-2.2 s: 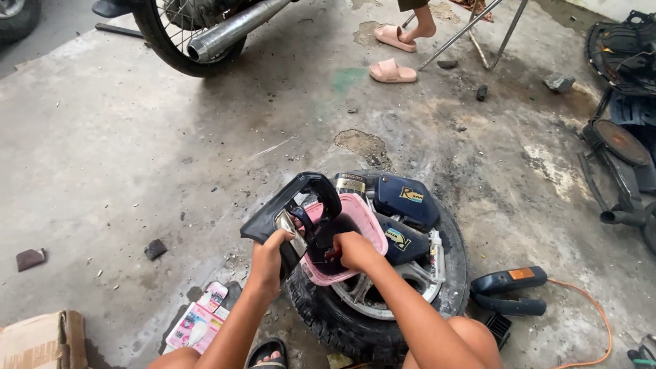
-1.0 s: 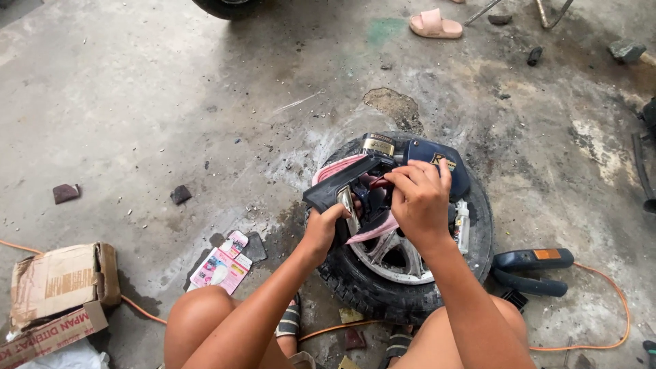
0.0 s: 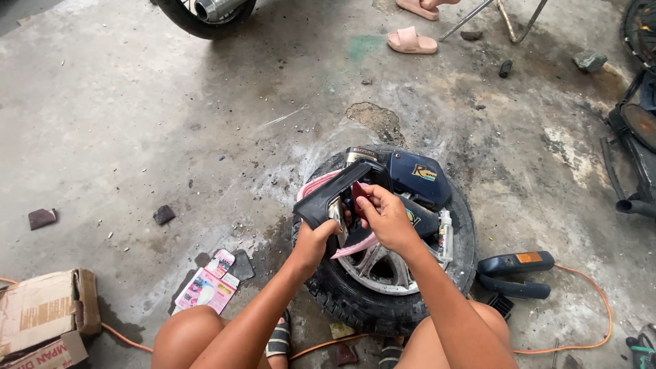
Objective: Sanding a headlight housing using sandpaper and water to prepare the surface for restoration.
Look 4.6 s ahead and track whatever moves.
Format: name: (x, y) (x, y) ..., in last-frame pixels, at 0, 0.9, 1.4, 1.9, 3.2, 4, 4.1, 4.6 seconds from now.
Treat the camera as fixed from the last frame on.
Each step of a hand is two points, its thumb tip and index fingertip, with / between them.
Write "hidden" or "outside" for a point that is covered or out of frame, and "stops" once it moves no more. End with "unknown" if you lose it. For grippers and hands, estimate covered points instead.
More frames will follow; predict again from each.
black plastic headlight housing: (339, 197) (341, 193) (340, 193) (342, 197) (325, 169) (326, 177) (333, 179) (346, 182)
folded dark red sandpaper: (358, 197) (351, 204) (348, 208) (350, 206) (359, 203) (379, 207) (376, 206) (370, 209)
left hand: (342, 226)/(340, 218) (348, 228)/(343, 212) (344, 224)/(340, 218) (346, 226)/(344, 217) (300, 208)/(299, 205) (327, 210)/(326, 209) (332, 213)/(333, 213) (340, 224)/(342, 209)
right hand: (359, 199)/(353, 193) (360, 210)/(350, 200) (359, 211)/(348, 203) (359, 212)/(349, 206) (363, 215)/(358, 202) (379, 213)/(369, 197) (374, 210)/(363, 196) (365, 211)/(354, 196)

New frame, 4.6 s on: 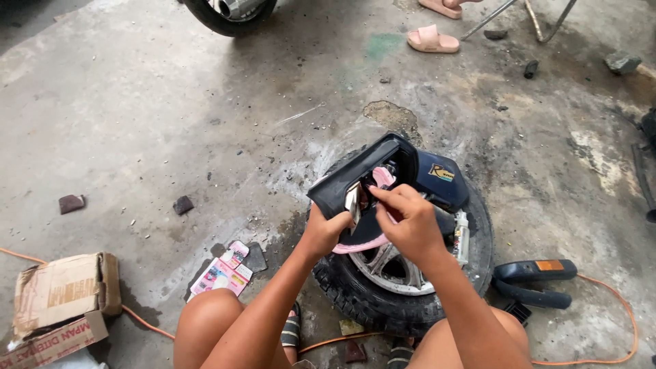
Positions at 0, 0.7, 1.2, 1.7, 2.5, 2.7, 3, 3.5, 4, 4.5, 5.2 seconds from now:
folded dark red sandpaper: (385, 206) (394, 213) (385, 198) (382, 196) (388, 182) (389, 181) (394, 182) (384, 186) (386, 186) (388, 187) (381, 192)
left hand: (354, 221)/(357, 206) (343, 214)/(342, 212) (346, 216)/(344, 216) (353, 225)/(357, 218) (379, 224)/(375, 227) (379, 221)/(374, 224) (380, 224)/(372, 227) (369, 220)/(363, 224) (372, 221)/(362, 232) (377, 228)/(374, 230) (373, 228)/(373, 222)
right hand: (380, 208)/(369, 193) (389, 216)/(377, 202) (378, 201)/(375, 191) (375, 199)/(374, 190) (383, 179)/(387, 169) (384, 181)/(387, 166) (387, 181)/(388, 166) (378, 184)/(381, 176) (380, 188)/(382, 181) (381, 187)/(383, 181) (373, 192)/(375, 185)

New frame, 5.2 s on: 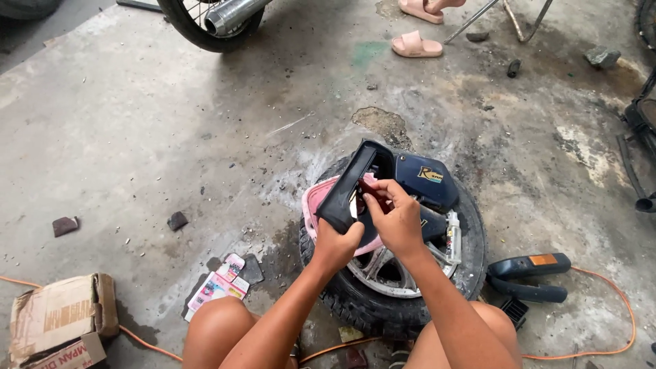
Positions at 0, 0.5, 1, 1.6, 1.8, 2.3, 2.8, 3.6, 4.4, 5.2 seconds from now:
black plastic headlight housing: (355, 187) (352, 186) (355, 189) (351, 180) (354, 179) (362, 180) (383, 182) (363, 183) (340, 184) (338, 180)
folded dark red sandpaper: (373, 196) (374, 191) (376, 188) (390, 193) (384, 193) (382, 186) (400, 189) (381, 184) (366, 184) (373, 191)
left hand: (366, 231)/(366, 225) (364, 232)/(361, 231) (362, 232)/(360, 229) (353, 227)/(350, 216) (356, 227)/(351, 222) (374, 221)/(368, 227) (390, 218)/(383, 226) (371, 222)/(361, 235) (345, 225)/(338, 224) (347, 212)/(337, 226)
right hand: (365, 196)/(367, 190) (367, 193)/(369, 187) (367, 190)/(369, 183) (391, 184)/(394, 179) (382, 186)/(387, 180) (377, 186)/(379, 181) (397, 188)/(397, 184) (377, 186)/(379, 178) (367, 184)/(370, 177) (371, 193)/(379, 176)

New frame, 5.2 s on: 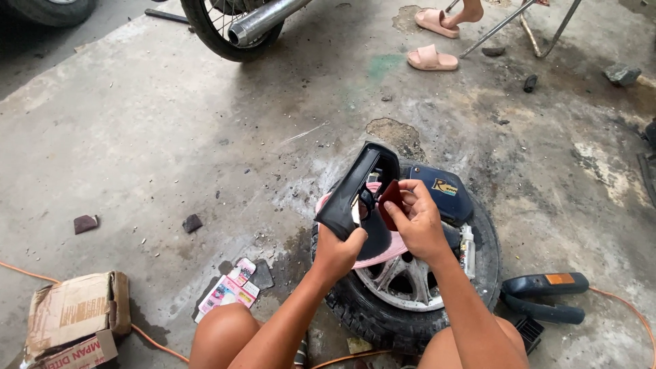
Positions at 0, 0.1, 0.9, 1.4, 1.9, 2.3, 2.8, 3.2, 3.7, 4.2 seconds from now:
black plastic headlight housing: (358, 191) (360, 191) (368, 198) (364, 193) (374, 199) (369, 198) (363, 196) (366, 204) (366, 198) (340, 188)
left hand: (365, 223)/(355, 235) (367, 226)/(354, 236) (376, 233)/(365, 246) (373, 228)/(354, 237) (377, 243)/(370, 226) (375, 241)/(370, 231) (369, 240)/(365, 210) (369, 241)/(364, 221) (374, 244)/(365, 233) (346, 223)/(344, 229)
right hand: (387, 204)/(395, 188) (386, 203)/(391, 189) (384, 201)/(387, 184) (384, 203)/(390, 191) (388, 201)/(395, 187) (380, 201)/(397, 182) (376, 205)/(395, 185) (380, 211)/(394, 194) (377, 210)/(389, 192) (391, 214)/(390, 200)

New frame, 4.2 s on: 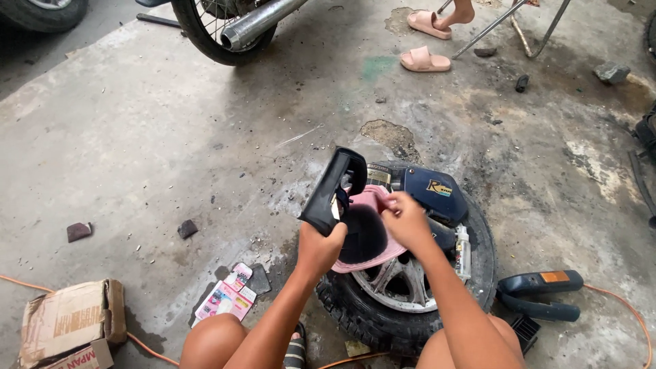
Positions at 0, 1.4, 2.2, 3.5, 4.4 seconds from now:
black plastic headlight housing: (334, 191) (357, 209) (363, 213) (332, 206) (329, 211)
folded dark red sandpaper: (388, 205) (382, 218) (373, 221) (375, 227) (374, 233)
left hand: (341, 226)/(339, 232) (367, 239)/(364, 223) (367, 247)/(362, 244) (334, 231)/(329, 214) (331, 232)/(328, 219)
right hand: (387, 216)/(386, 201) (393, 217)/(380, 214) (385, 232)/(371, 218) (380, 236)/(376, 233) (377, 245)/(370, 236)

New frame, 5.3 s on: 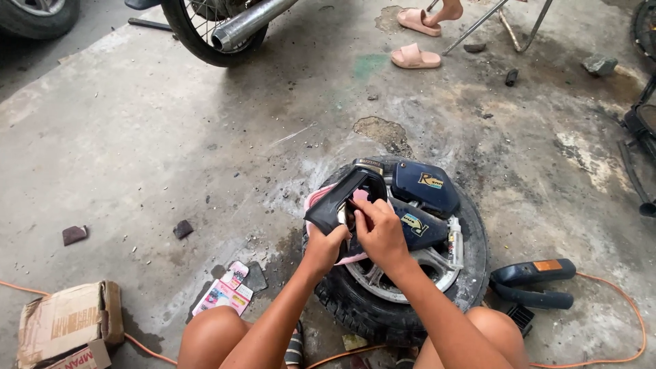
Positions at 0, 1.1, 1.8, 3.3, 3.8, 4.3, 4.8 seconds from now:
folded dark red sandpaper: (355, 207) (361, 210) (363, 208) (362, 212) (363, 212) (366, 216) (368, 209)
left hand: (352, 232)/(350, 224) (353, 238)/(352, 238) (360, 241)/(352, 250) (354, 240)/(351, 231) (358, 243)/(355, 244) (354, 248)/(349, 251) (357, 246)/(351, 248)
right hand: (357, 214)/(353, 203) (357, 216)/(354, 205) (362, 208)/(361, 202) (362, 213)/(358, 210) (368, 211)/(362, 212) (369, 213)/(365, 216) (371, 206)/(366, 208)

